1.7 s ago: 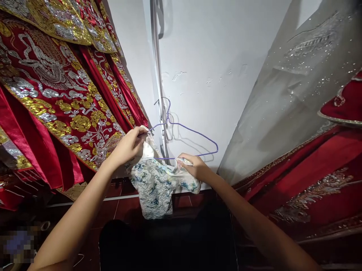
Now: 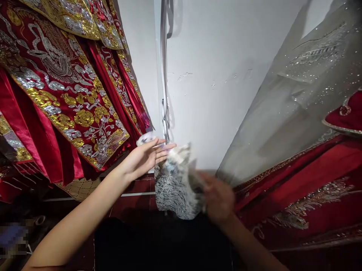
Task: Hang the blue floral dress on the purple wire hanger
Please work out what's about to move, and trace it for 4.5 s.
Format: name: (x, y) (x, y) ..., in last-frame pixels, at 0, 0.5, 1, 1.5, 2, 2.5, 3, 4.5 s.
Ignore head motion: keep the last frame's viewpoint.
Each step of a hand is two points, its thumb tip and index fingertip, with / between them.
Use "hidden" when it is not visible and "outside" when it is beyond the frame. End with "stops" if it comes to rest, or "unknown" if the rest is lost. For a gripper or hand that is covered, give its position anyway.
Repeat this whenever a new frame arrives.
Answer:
blue floral dress: (177, 184) (151, 194) (162, 163) (173, 167) (166, 163) (170, 167) stops
purple wire hanger: (165, 139) (148, 167) (156, 119) (163, 130) (163, 130) (161, 122) stops
left hand: (160, 140)/(169, 144) (145, 164)/(145, 173) (156, 162)/(158, 148) (167, 177)/(168, 185) (169, 175)/(172, 165) (155, 129)/(160, 121) (158, 140)/(160, 139) (170, 139)/(168, 146)
right hand: (208, 188)/(196, 171) (183, 164)/(181, 169) (197, 119)/(196, 126) (214, 155)/(216, 153) (174, 182)/(172, 181) (175, 187)/(173, 189) (170, 136)/(166, 134) (171, 132)/(169, 134)

